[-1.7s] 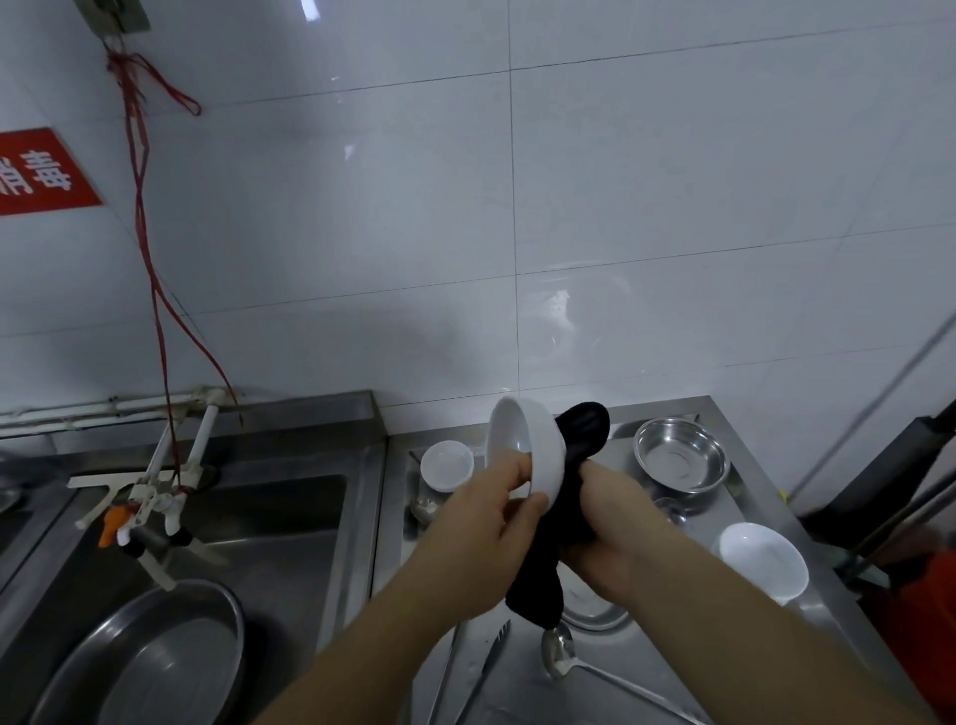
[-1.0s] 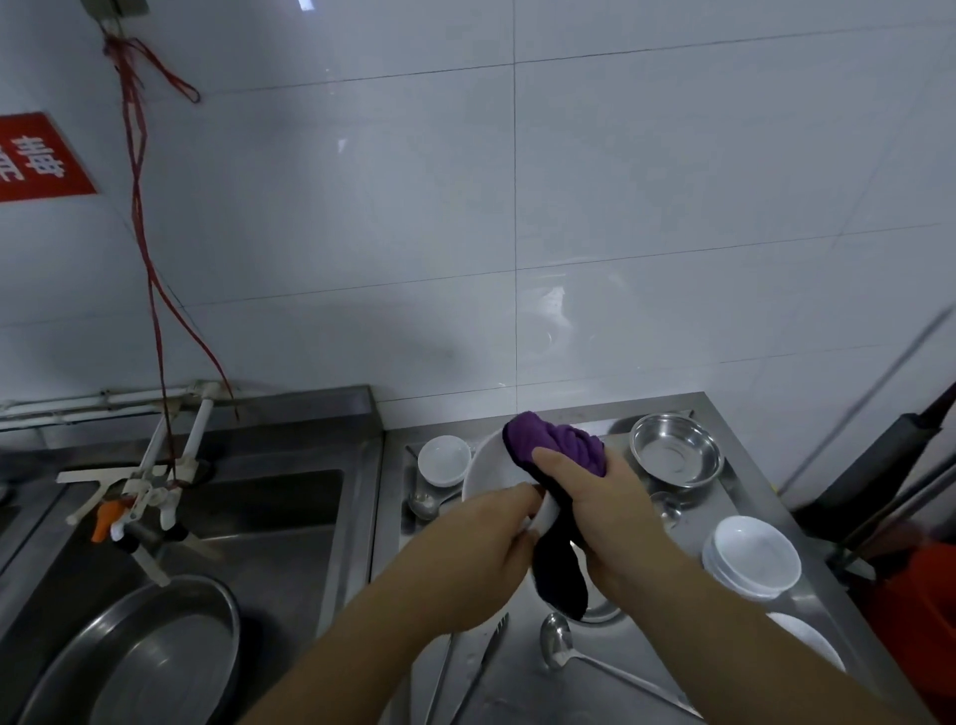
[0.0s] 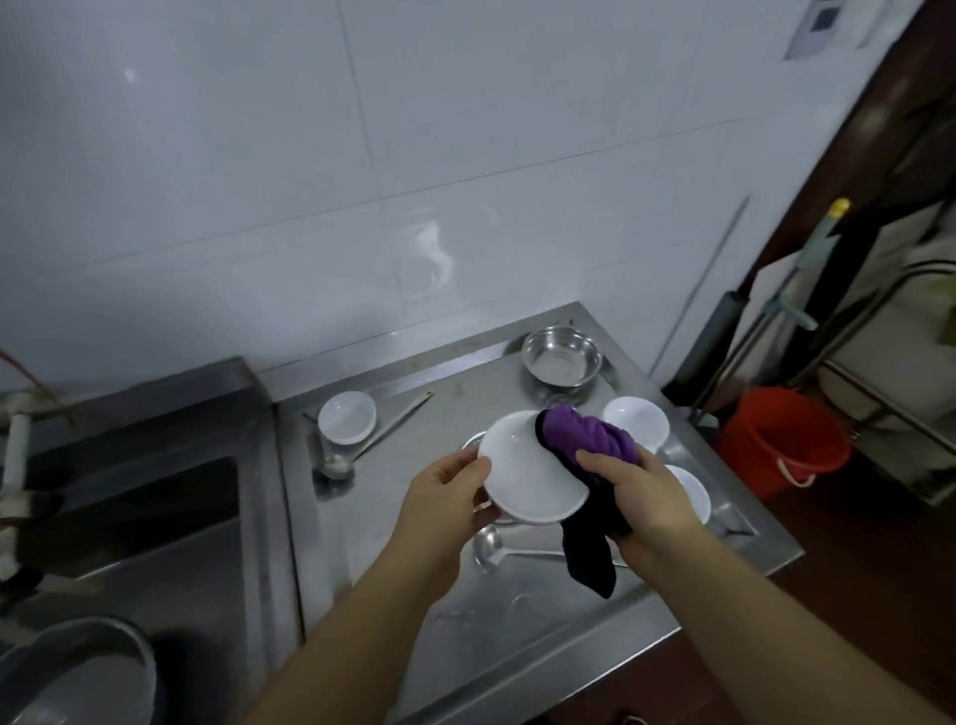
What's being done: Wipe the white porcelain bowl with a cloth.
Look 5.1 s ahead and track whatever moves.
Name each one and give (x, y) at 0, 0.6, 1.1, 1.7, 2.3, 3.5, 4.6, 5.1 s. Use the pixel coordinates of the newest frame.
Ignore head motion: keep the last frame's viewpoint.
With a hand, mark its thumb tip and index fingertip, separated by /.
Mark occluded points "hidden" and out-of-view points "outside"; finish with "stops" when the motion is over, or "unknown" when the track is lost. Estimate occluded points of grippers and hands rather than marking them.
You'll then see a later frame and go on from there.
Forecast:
white porcelain bowl: (533, 468) (753, 508) (720, 506) (674, 490) (676, 490) (675, 474) stops
purple and black cloth: (592, 481) (825, 530) (778, 505) (718, 467) (720, 464) (498, 474) (403, 426) (403, 430)
left hand: (483, 461)/(488, 451) (716, 499)/(710, 493) (687, 499)/(682, 495) (638, 494)/(639, 487) (642, 493)/(628, 488) (421, 538)/(407, 530) (326, 430)/(316, 431) (324, 428)/(319, 431)
right hand: (575, 458)/(584, 437) (810, 502)/(803, 486) (760, 500)/(777, 484) (704, 470)/(710, 461) (716, 473)/(720, 462) (520, 487)/(508, 476) (418, 438)/(411, 427) (409, 439)/(408, 427)

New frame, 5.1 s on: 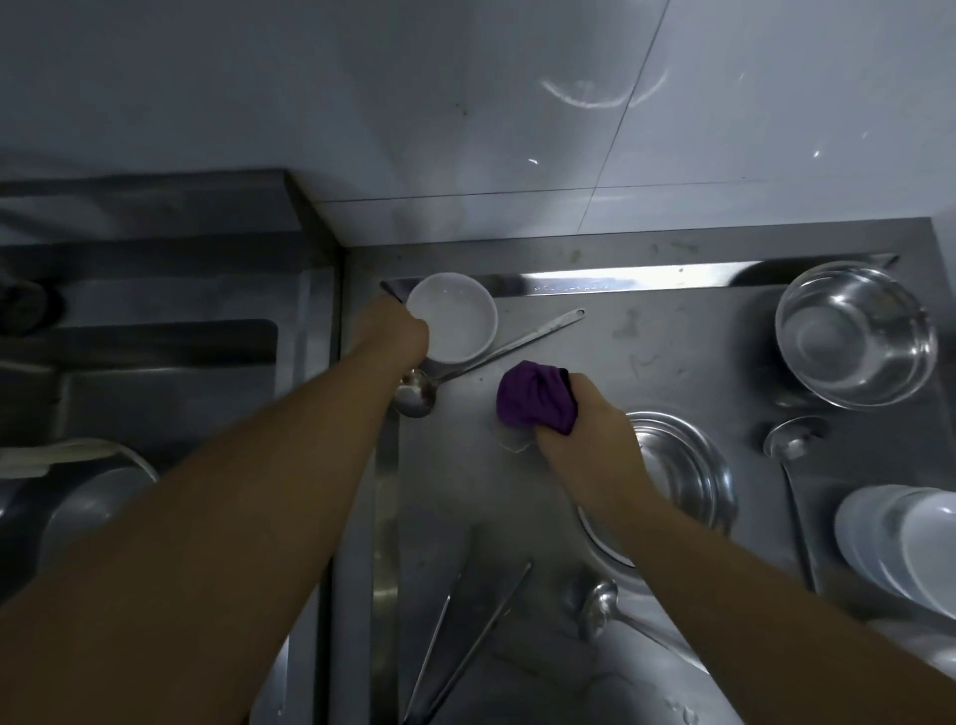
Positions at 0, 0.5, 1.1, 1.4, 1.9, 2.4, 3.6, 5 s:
white porcelain bowl: (451, 317) (480, 430) outside outside outside hidden outside outside
purple and black cloth: (536, 398) (543, 448) outside hidden hidden hidden outside hidden
left hand: (413, 329)/(404, 325) (443, 425)/(445, 421) outside/(663, 691) unknown
right hand: (543, 420)/(547, 396) (563, 440)/(578, 405) unknown

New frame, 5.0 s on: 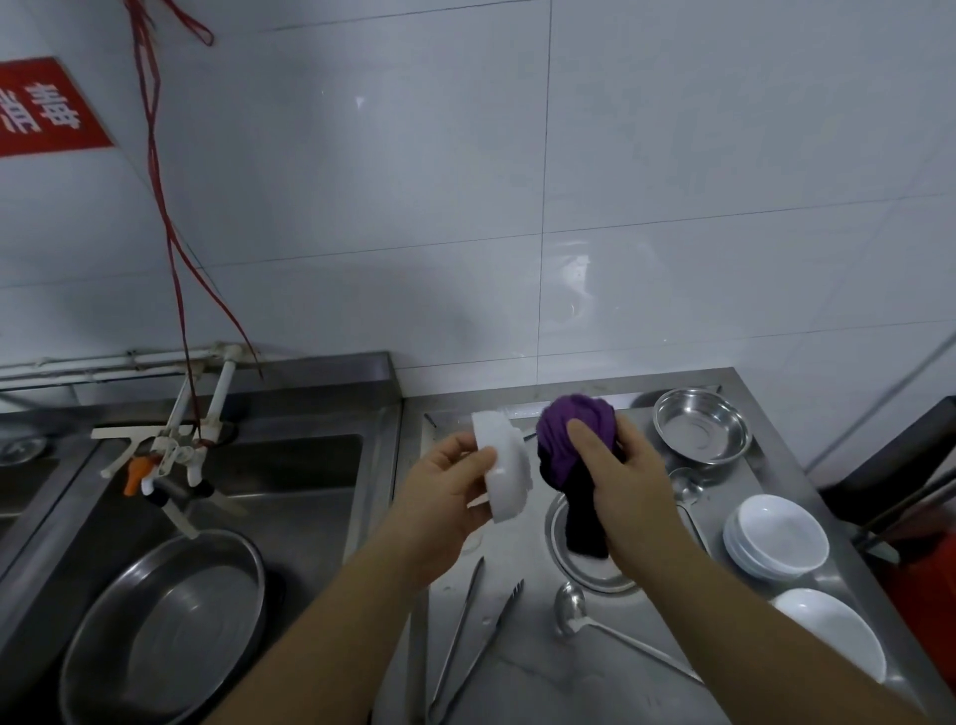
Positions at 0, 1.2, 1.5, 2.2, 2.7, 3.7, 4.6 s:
white porcelain bowl: (502, 465) (568, 439) (563, 463) (548, 441) (532, 438) (534, 508) (946, 707)
purple and black cloth: (577, 460) (600, 444) (582, 415) (585, 446) (563, 476) (562, 542) outside
left hand: (489, 455)/(497, 442) (548, 465)/(567, 419) (539, 434)/(555, 418) (531, 425)/(544, 406) (544, 460)/(553, 466) (498, 485)/(505, 476) (860, 663)/(878, 666)
right hand: (567, 419)/(566, 407) (580, 396)/(554, 416) (569, 400)/(558, 404) (574, 408)/(561, 412) (562, 446)/(550, 433) (575, 494)/(580, 493) outside

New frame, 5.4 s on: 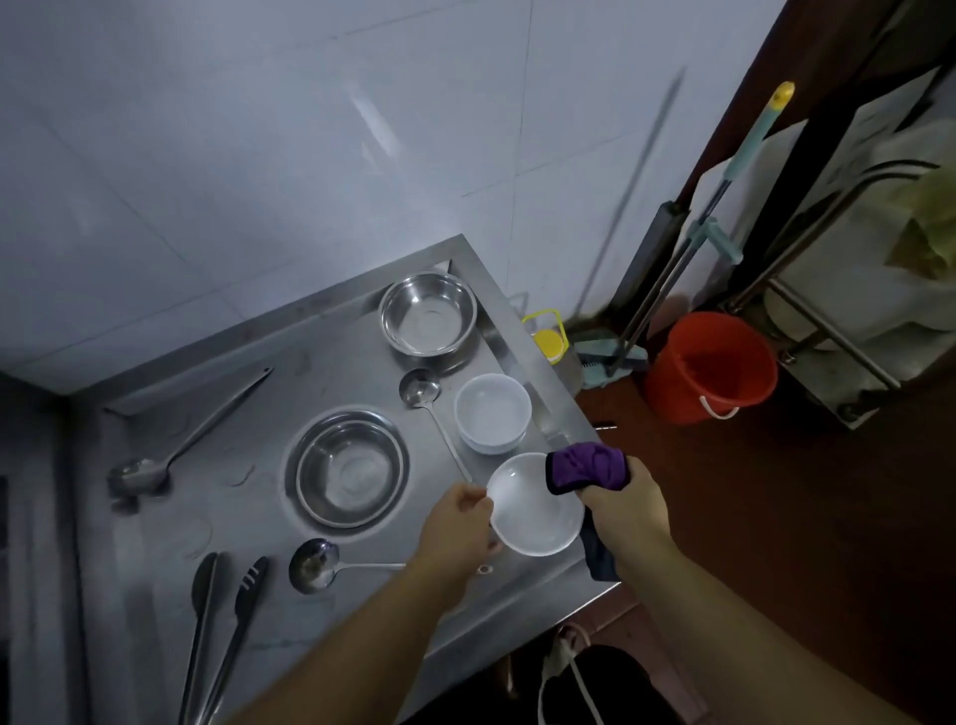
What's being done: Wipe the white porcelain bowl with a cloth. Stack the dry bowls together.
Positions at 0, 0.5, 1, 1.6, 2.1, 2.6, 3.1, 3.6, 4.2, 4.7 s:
white porcelain bowl: (535, 504) (530, 498) (529, 498) (529, 498) (529, 498) (529, 498) (529, 498) (531, 498) (493, 464) (426, 299)
purple and black cloth: (590, 481) (569, 458) (556, 437) (388, 609) (402, 650) (424, 615) stops
stack of white bowls: (528, 501) (528, 501) (528, 501) (528, 501) (528, 501) (528, 501) (528, 501) (530, 502) (493, 468) (429, 311)
left hand: (492, 498)/(492, 498) (487, 502)/(496, 504) (455, 515)/(453, 510) (316, 628)/(317, 611) (360, 616)/(362, 595) (435, 564)/(438, 544) (470, 527)/(471, 529) (481, 499)/(497, 501) (433, 473)/(456, 474) (380, 298)/(404, 322)
right hand: (580, 485)/(593, 462) (577, 483)/(574, 481) (556, 461)/(559, 433) (408, 619)/(390, 582) (416, 675)/(403, 615) (586, 580)/(576, 554) (569, 462)/(564, 476) (544, 466)/(537, 478) (519, 420)/(501, 437) (457, 275)/(446, 303)

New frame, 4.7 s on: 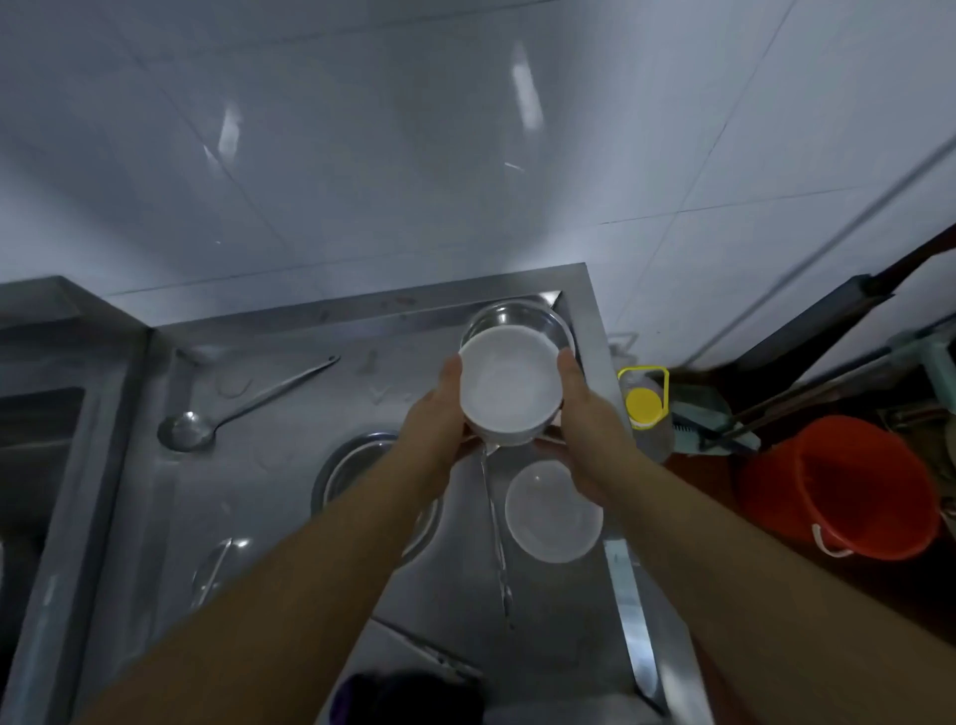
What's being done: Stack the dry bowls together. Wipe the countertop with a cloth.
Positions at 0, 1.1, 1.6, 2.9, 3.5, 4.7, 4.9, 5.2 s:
white porcelain bowl: (511, 380) (515, 324) (513, 342) stops
stack of white bowls: (511, 390) (515, 342) (514, 357) stops
stack of white bowls: (553, 511) (553, 511) (553, 511) (517, 327) (509, 298) stops
left hand: (458, 353)/(479, 382) (474, 311)/(486, 347) (498, 477)/(515, 484) (458, 302)/(476, 327) (460, 275)/(474, 305) (458, 488)/(450, 497) (466, 578)/(439, 557) (455, 646)/(432, 614)
right hand: (560, 350)/(535, 376) (564, 310)/(554, 331) (600, 465)/(580, 477) (572, 290)/(545, 324) (556, 269)/(544, 314) (538, 495)/(540, 499) (529, 577)/(545, 562) (536, 640)/(552, 621)

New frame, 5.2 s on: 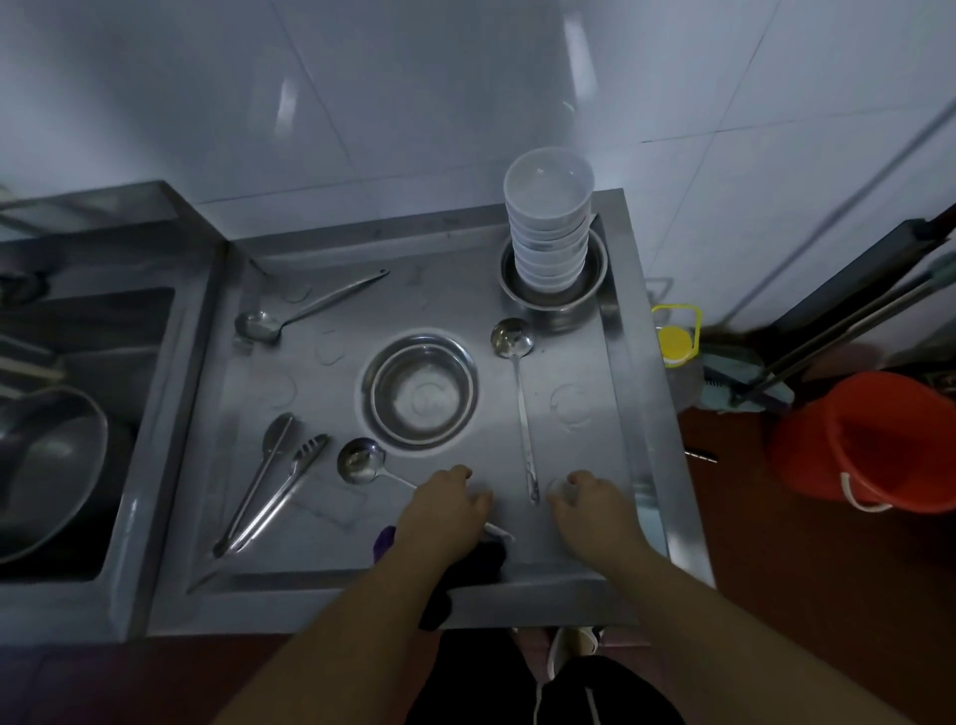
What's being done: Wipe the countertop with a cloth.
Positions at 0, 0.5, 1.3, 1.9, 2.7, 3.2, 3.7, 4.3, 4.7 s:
purple and black cloth: (448, 571) (448, 571) (448, 571) (448, 571) (448, 571) (442, 589) (532, 573) (577, 546) (586, 387)
steel ladle: (523, 405) (523, 405) (506, 410) (420, 483) (372, 466) stops
steel ladle: (405, 481) (405, 481) (405, 481) (405, 481) (367, 469) stops
left hand: (484, 489)/(465, 471) (442, 466)/(437, 450) (412, 441)/(418, 433) (297, 482)/(304, 474) (292, 509)/(300, 493) (324, 495)/(334, 476) (387, 488)/(399, 473) (440, 465)/(440, 449) (459, 463)/(457, 448)
right hand: (555, 490)/(570, 484) (523, 441)/(536, 443) (515, 419)/(508, 418) (443, 501)/(442, 505) (406, 474)/(400, 476) (380, 523)/(383, 503) (489, 593)/(485, 555) (552, 561)/(531, 512) (559, 392)/(557, 359)

